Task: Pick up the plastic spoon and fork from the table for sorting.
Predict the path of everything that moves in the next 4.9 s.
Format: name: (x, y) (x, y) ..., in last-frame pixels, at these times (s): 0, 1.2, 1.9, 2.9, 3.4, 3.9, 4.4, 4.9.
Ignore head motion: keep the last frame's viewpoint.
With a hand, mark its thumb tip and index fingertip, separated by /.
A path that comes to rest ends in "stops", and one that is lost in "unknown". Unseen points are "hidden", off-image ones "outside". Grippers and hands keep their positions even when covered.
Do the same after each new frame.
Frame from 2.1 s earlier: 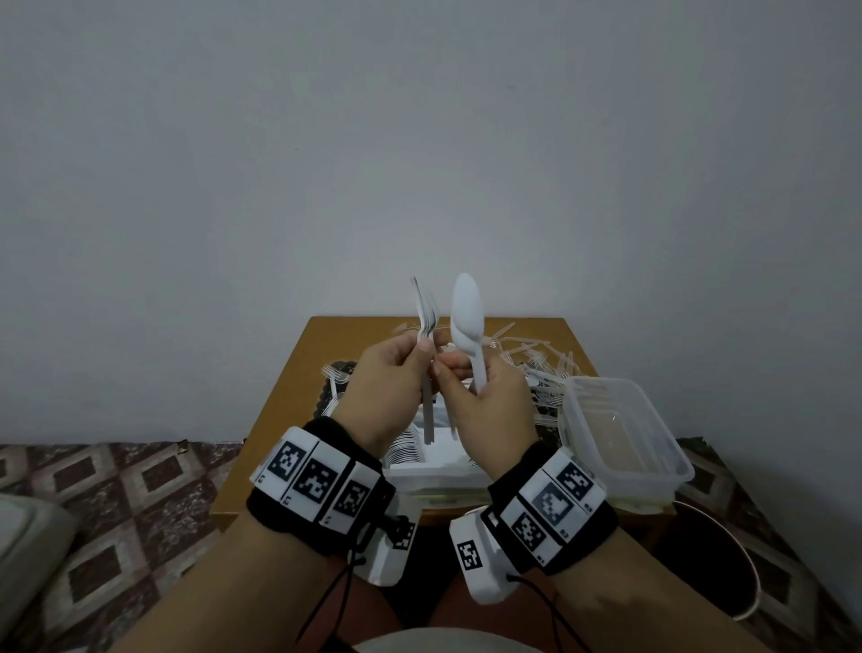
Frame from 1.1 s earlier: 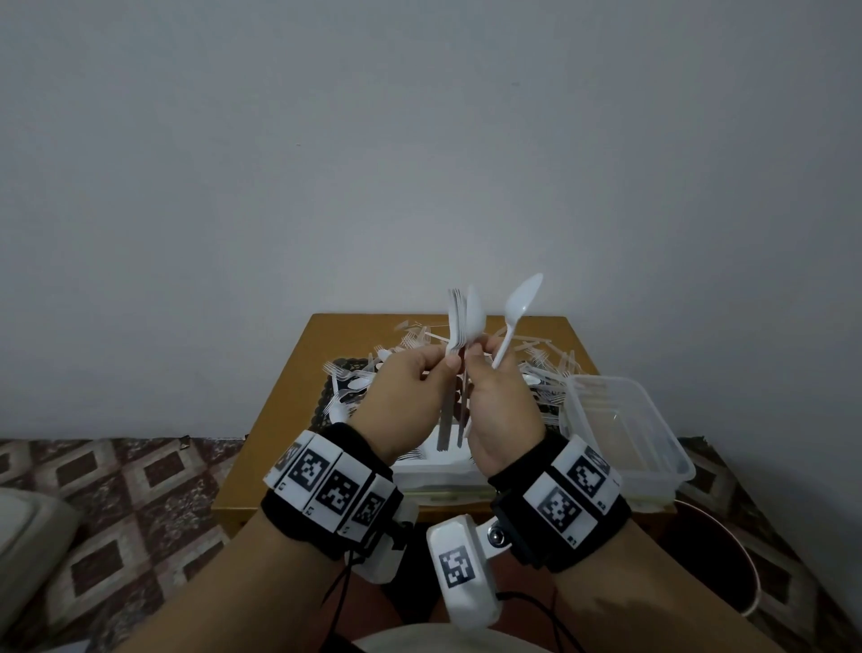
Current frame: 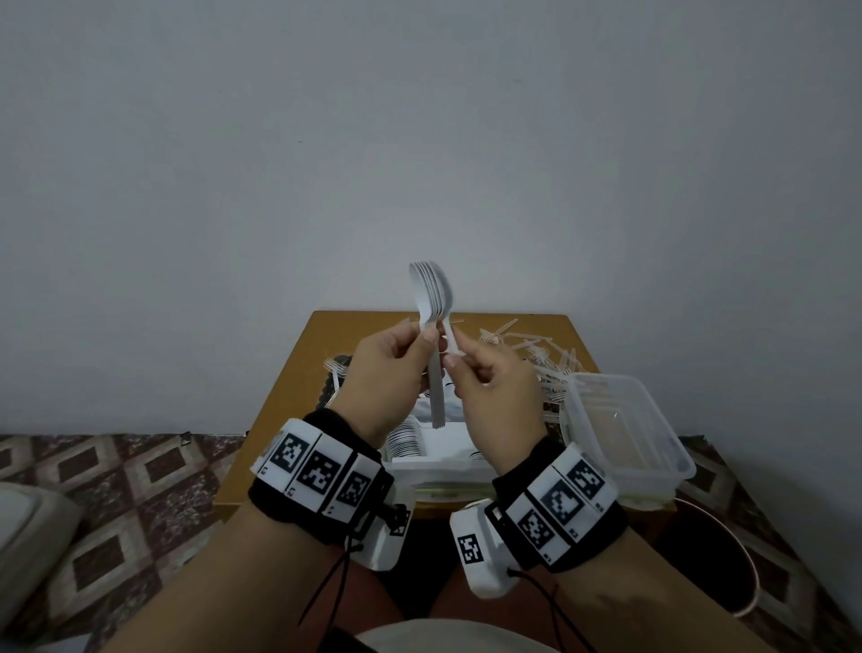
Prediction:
stack of white plastic spoons: (434, 337) (455, 413) (465, 427) hidden hidden hidden hidden hidden
stack of white plastic spoons: hidden hidden hidden (380, 388) (383, 378) (367, 305) (364, 322) (382, 354)
bunch of white plastic spoons: hidden hidden hidden hidden (492, 385) (484, 301) (441, 325) (467, 273)
left hand: (432, 328)/(452, 342) (441, 422)/(456, 413) (455, 432)/(456, 439) (375, 386)/(365, 379) (375, 376)/(360, 382) (356, 283)/(364, 290) (383, 323)/(363, 325) (391, 367)/(366, 361)
right hand: (447, 353)/(448, 322) (488, 426)/(465, 401) (476, 429)/(473, 415) (509, 408)/(509, 416) (516, 372)/(511, 376) (486, 311)/(487, 328) (445, 341)/(447, 342) (460, 284)/(471, 284)

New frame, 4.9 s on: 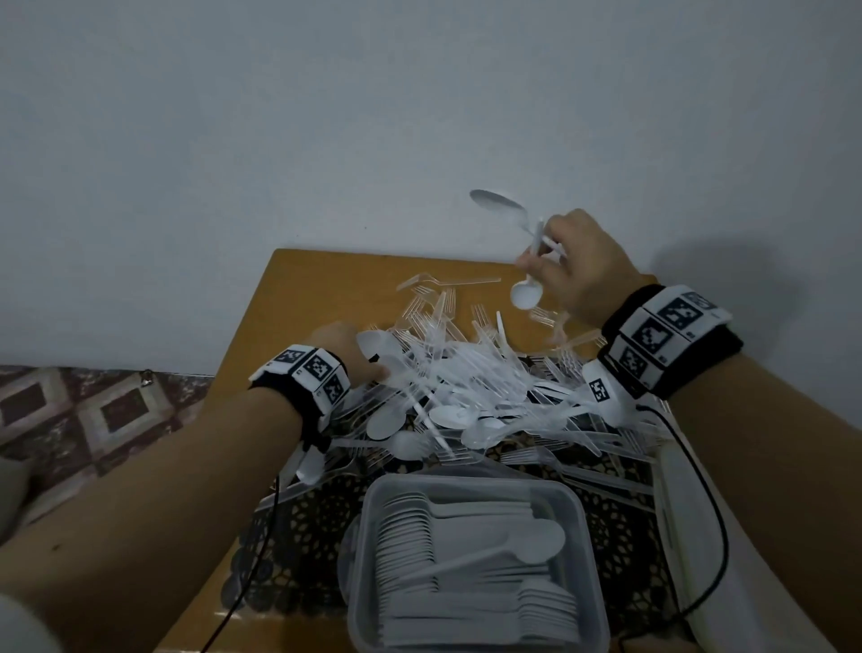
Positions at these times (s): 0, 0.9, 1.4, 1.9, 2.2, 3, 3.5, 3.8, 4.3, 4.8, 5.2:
stack of white plastic spoons: (374, 347) (327, 293) (319, 279) (362, 284) (447, 420) outside outside outside outside outside outside
bunch of white plastic spoons: (533, 236) (532, 348) (545, 334) (685, 316) (729, 543) hidden outside outside outside outside outside
left hand: (389, 368)/(350, 359) (305, 268)/(298, 260) (306, 244)/(290, 251) (364, 240)/(341, 251) (472, 361)/(436, 327) unknown
right hand: (518, 257)/(539, 258) (543, 381)/(561, 385) (553, 364)/(583, 367) (663, 357)/(642, 350) (651, 592)/(552, 580) outside outside outside outside outside outside

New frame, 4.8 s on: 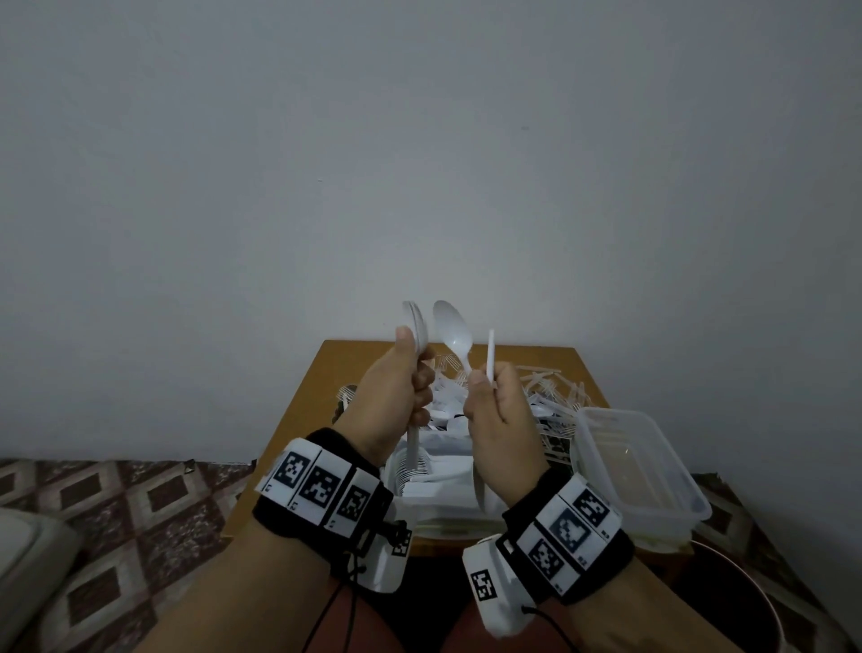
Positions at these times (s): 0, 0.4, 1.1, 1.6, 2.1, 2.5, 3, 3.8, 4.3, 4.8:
stack of white plastic spoons: (416, 370) (418, 366) (367, 363) (333, 359) (353, 355) (347, 356) (353, 360) (386, 352) (380, 359) (401, 361)
bunch of white plastic spoons: (471, 366) (452, 371) (438, 352) hidden hidden hidden hidden hidden hidden hidden
white plastic spoon: hidden hidden hidden hidden hidden hidden hidden (447, 329) (407, 364) (418, 357)
left hand: (405, 321)/(437, 355) (434, 331)/(450, 370) (391, 322)/(398, 371) (341, 341)/(348, 363) (364, 340)/(374, 351) (351, 340)/(366, 342) (357, 344)/(372, 346) (392, 335)/(406, 342) (396, 346)/(387, 356) (407, 350)/(422, 364)
right hand: (471, 371)/(468, 390) (435, 378)/(428, 387) (424, 351)/(423, 340) (450, 386)/(440, 386) (485, 405)/(481, 411) (474, 410)/(475, 413) (475, 402)/(476, 404) (428, 346)/(429, 363) (407, 401)/(410, 396) (432, 379)/(422, 372)

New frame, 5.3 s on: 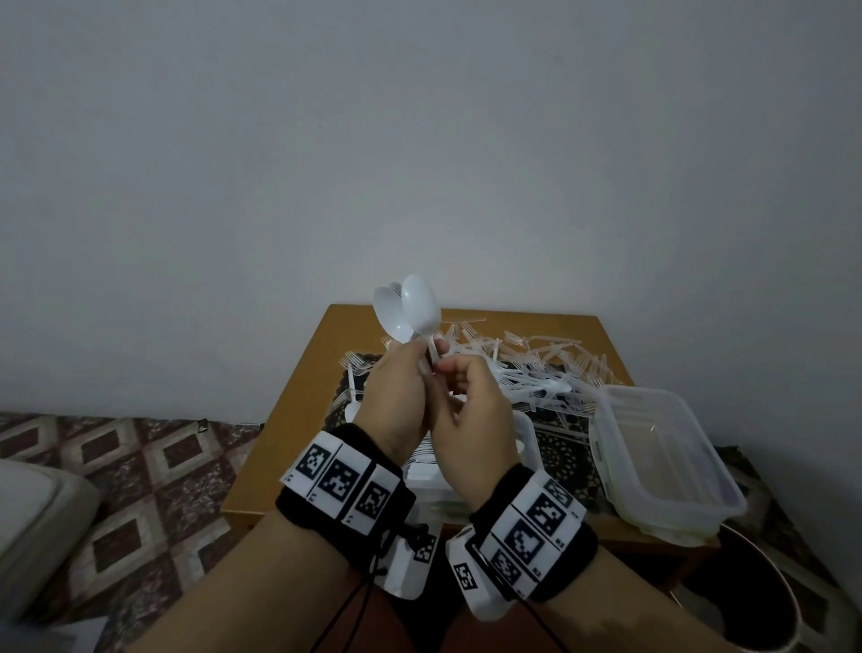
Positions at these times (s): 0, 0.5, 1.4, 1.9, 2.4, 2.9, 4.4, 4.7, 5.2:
stack of white plastic spoons: (408, 339) (435, 349) (514, 387) (458, 359) (455, 413) (480, 438) hidden hidden hidden
bunch of white plastic spoons: hidden hidden hidden hidden hidden hidden (411, 365) (411, 365) (380, 336)
left hand: (426, 347)/(447, 350) (444, 338)/(444, 362) (449, 429)/(442, 423) (466, 368)/(469, 386) (429, 407)/(442, 408) (460, 437)/(474, 436) (396, 347)/(390, 352) (411, 361)/(387, 360) (370, 326)/(359, 339)
right hand: (429, 371)/(431, 369) (444, 368)/(449, 361) (526, 396)/(513, 382) (501, 402)/(493, 400) (493, 450)/(500, 444) (514, 461)/(493, 463) (472, 363)/(475, 359) (469, 371)/(492, 370) (417, 353)/(419, 364)

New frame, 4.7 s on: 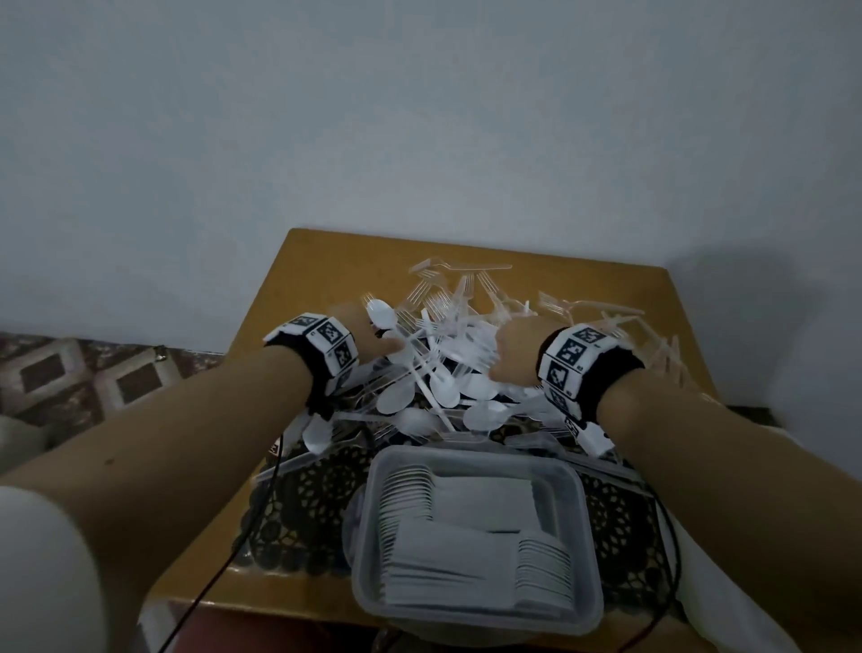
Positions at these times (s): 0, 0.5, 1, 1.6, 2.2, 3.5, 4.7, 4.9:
bunch of white plastic spoons: (401, 353) (353, 311) (325, 279) (331, 322) (331, 342) (314, 296) (281, 292) (303, 328)
bunch of white plastic spoons: (393, 326) (392, 317) (403, 316) (408, 336) (432, 289) (446, 328) (451, 268) (436, 282)
left hand: (402, 342)/(364, 347) (338, 291)/(321, 314) (305, 252)/(319, 228) (369, 325)/(332, 332) (335, 361)/(321, 359) (313, 281)/(292, 286) (300, 296)/(282, 291) (315, 332)/(291, 325)
right hand: (485, 366)/(518, 368) (410, 331)/(413, 344) (423, 339)/(421, 314) (428, 340)/(440, 345) (431, 314)/(437, 314) (460, 343)/(457, 350) (431, 284)/(435, 296) (442, 291)/(453, 295)

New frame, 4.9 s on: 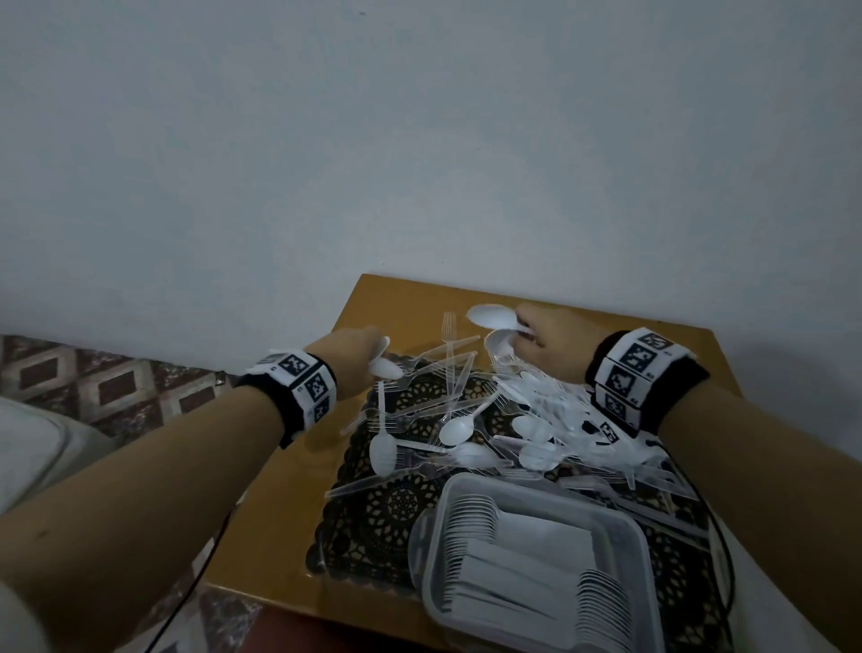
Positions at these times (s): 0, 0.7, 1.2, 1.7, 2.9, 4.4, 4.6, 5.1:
bunch of white plastic spoons: (382, 361) (379, 399) (395, 416) (401, 311) hidden outside outside outside
bunch of white plastic spoons: (505, 329) (517, 367) (529, 374) (567, 357) outside outside outside outside
left hand: (392, 365)/(371, 358) (362, 410)/(381, 391) (378, 401)/(388, 390) (416, 332)/(399, 314) unknown
right hand: (509, 337)/(519, 341) (494, 382)/(526, 386) (544, 391)/(544, 387) (547, 388)/(556, 390) outside outside outside outside

